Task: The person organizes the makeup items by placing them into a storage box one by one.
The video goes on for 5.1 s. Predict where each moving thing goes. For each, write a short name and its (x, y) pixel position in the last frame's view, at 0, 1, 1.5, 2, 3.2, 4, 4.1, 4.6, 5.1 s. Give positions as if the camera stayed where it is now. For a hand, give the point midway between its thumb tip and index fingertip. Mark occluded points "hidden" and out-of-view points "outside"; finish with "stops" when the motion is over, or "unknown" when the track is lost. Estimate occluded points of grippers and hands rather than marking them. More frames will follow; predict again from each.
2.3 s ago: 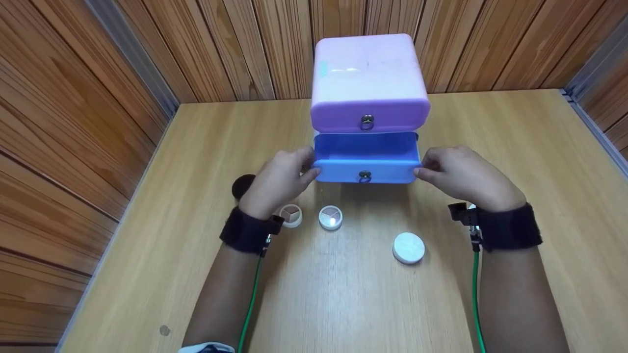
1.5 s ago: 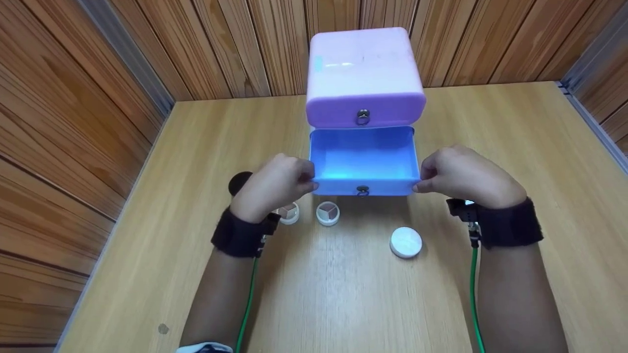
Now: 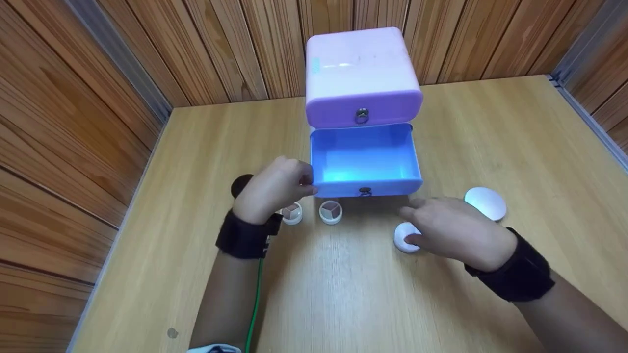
small round white jar: (408, 236) (389, 233) (340, 165) (337, 162) (333, 175) stops
round three-shade makeup palette: (331, 212) (331, 212) (331, 212) (331, 212) (331, 212) (325, 223) (324, 225) (321, 232) (333, 193)
right hand: (413, 232) (389, 234) (336, 167) (333, 160) (337, 165) (320, 231) (321, 231) (332, 235) (333, 195)

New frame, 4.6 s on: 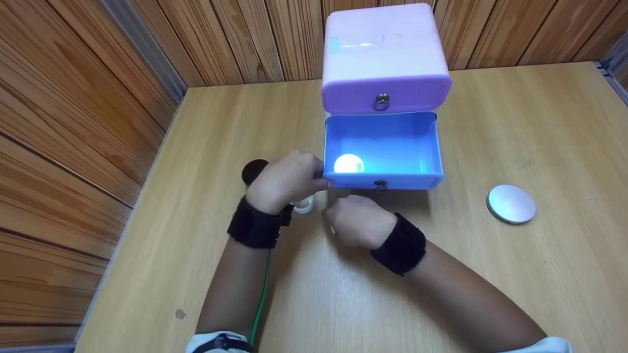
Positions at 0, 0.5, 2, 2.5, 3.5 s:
round three-shade makeup palette: (332, 224) (347, 185) (378, 167) stops
right hand: (344, 227) (347, 187) (376, 160) (405, 139) unknown

